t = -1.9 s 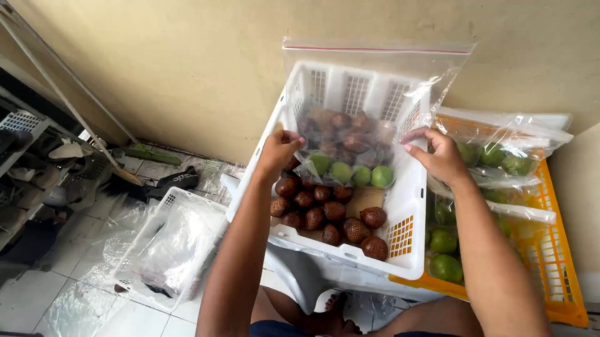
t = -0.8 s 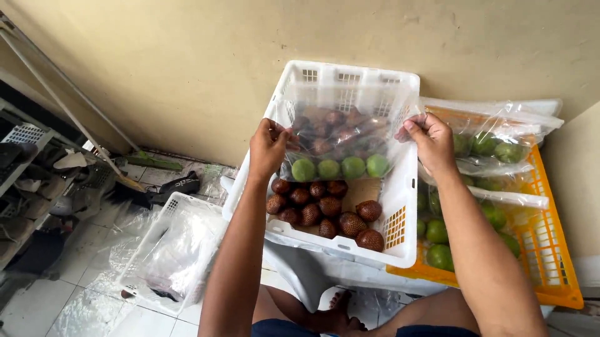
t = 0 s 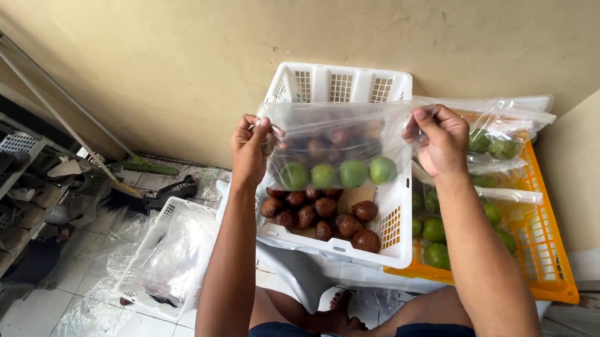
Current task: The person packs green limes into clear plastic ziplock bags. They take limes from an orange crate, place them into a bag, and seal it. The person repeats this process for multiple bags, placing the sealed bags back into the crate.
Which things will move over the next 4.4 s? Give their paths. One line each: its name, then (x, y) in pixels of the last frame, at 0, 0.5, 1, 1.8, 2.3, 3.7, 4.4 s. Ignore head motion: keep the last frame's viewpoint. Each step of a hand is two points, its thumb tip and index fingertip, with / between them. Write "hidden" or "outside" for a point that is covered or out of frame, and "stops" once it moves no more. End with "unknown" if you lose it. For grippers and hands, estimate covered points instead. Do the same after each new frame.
clear ziplock bag with four limes: (337, 148) (337, 147) (337, 149) (339, 149) (337, 147) (304, 136) (331, 142)
left hand: (266, 119)/(260, 124) (272, 128)/(274, 135) (276, 137)/(278, 138) (290, 150)/(290, 149) (283, 132)/(289, 141) (223, 126)/(238, 128) (249, 123)/(263, 130)
right hand: (419, 109)/(417, 113) (400, 121)/(399, 120) (394, 128)/(394, 128) (394, 129)/(394, 127) (409, 121)/(409, 122) (348, 155)/(344, 143) (399, 112)/(390, 112)

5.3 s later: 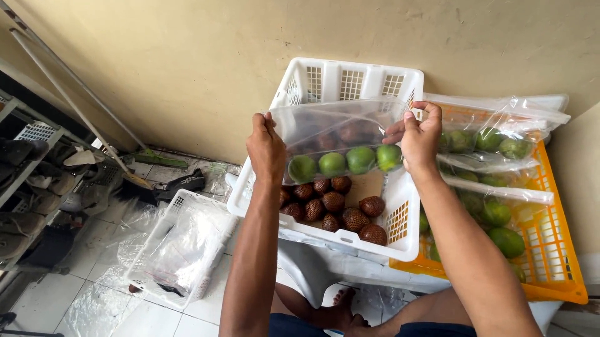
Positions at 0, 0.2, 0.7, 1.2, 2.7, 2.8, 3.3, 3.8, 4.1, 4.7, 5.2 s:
clear ziplock bag with four limes: (341, 142) (340, 142) (342, 141) (328, 146) (355, 133) (359, 135) (365, 136) (368, 144) (372, 145) (372, 150) (371, 158)
left hand: (265, 116)/(271, 129) (266, 115)/(268, 127) (270, 119)/(278, 131) (271, 126)/(278, 137) (288, 118)/(285, 105) (295, 116)/(300, 106) (300, 110)/(304, 100) (310, 107)/(314, 91) (311, 108)/(316, 90) (311, 112)/(316, 102) (302, 115)/(296, 121)
right hand: (412, 115)/(418, 105) (412, 114)/(419, 106) (413, 115)/(414, 110) (383, 137)/(389, 118) (436, 107)/(451, 83) (442, 109)/(446, 87) (462, 103)/(470, 85) (481, 104)/(491, 87) (476, 110)/(490, 90) (478, 107)/(490, 107) (501, 114)/(518, 109)

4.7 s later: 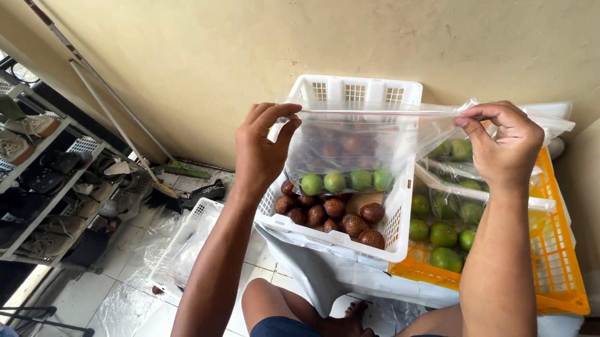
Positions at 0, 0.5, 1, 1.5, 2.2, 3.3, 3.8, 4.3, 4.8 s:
clear ziplock bag with four limes: (354, 154) (352, 161) (349, 162) (348, 170) (346, 166) (346, 166) (347, 169) (353, 177) (366, 175)
left hand: (297, 120)/(299, 111) (284, 122)/(279, 127) (295, 137)/(290, 126) (293, 137)/(287, 138) (293, 141)/(295, 129) (280, 136)/(294, 136) (296, 144)/(298, 134) (325, 158)/(322, 150) (361, 146)/(358, 147)
right hand: (457, 113)/(467, 113) (478, 120)/(492, 115) (441, 133)/(452, 108) (443, 122)/(448, 116) (427, 131)/(432, 118) (439, 128)/(439, 118) (424, 133)/(426, 129) (425, 132)/(422, 125) (415, 129)/(437, 114)

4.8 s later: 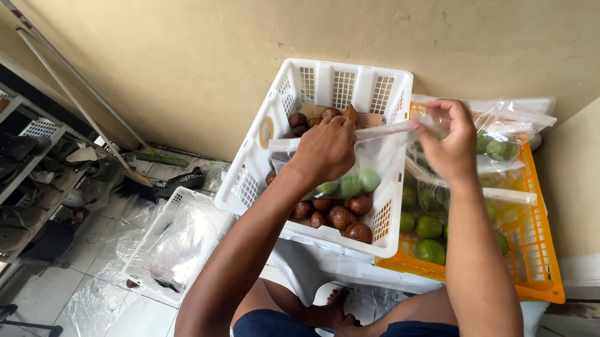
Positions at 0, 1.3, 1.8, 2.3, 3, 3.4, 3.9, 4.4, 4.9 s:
clear ziplock bag with four limes: (354, 168) (343, 180) (335, 178) (335, 178) (328, 180) (333, 181) (320, 187) (393, 182) (467, 216)
left hand: (350, 138)/(346, 138) (353, 161)/(344, 145) (325, 155)/(326, 147) (326, 161)/(322, 152) (319, 173)/(314, 155) (310, 169)/(315, 165) (322, 173)/(322, 159) (405, 156)/(388, 151) (490, 202)/(466, 182)
right hand: (407, 122)/(429, 107) (366, 157)/(366, 149) (354, 166)/(357, 146) (348, 154)/(354, 155) (344, 169)/(348, 158) (348, 159)/(346, 161) (333, 175)/(335, 166) (423, 149)/(414, 149) (495, 193)/(492, 197)

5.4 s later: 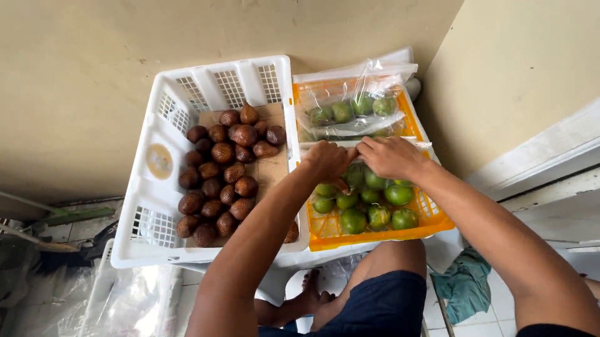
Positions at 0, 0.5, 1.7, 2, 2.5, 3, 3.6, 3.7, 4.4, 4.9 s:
clear ziplock bag with four limes: (364, 171) (365, 162) (365, 118) (362, 118) (357, 122) (358, 123) (360, 122) stops
empty clear ziplock bag: hidden hidden hidden hidden (371, 66) (378, 66) (382, 65) (385, 69) (372, 61) (361, 49)
left hand: (346, 196)/(349, 151) (345, 189)/(352, 148) (363, 133)/(346, 101) (361, 110)/(337, 90) (342, 99)/(326, 86) (344, 100)/(329, 100) stops
right hand: (360, 156)/(363, 153) (374, 198)/(370, 185) (382, 88)/(388, 79) (395, 43)/(391, 41) (337, 86)/(325, 87) (358, 64)/(357, 65) (354, 64)/(356, 69) (353, 71)/(356, 76) (352, 60)/(350, 65) (354, 41)/(346, 37)

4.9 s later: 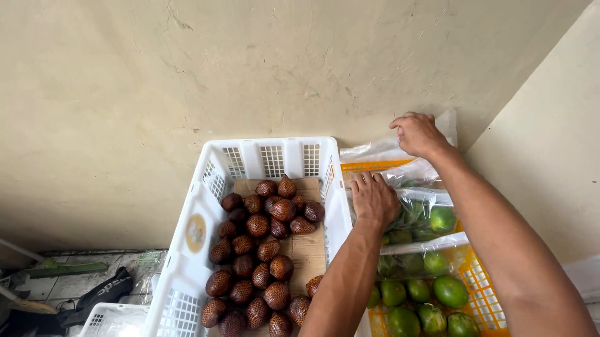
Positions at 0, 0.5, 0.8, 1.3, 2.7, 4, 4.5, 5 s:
empty clear ziplock bag: (408, 142) (413, 116) (448, 145) (475, 171) (220, 242) (274, 206) (286, 212) (275, 207)
left hand: (391, 190)/(378, 185) (393, 179)/(366, 162) (402, 182)/(365, 153) (383, 185)/(390, 194) (94, 217)/(92, 221) (206, 181)/(200, 174) (216, 183)/(217, 183) (203, 191)/(195, 184)
right hand: (402, 134)/(393, 129) (451, 82)/(443, 81) (542, 97)/(534, 85) (558, 125)/(566, 117) (307, 233)/(308, 229) (331, 165)/(329, 177) (351, 168)/(365, 190) (347, 175)/(344, 169)

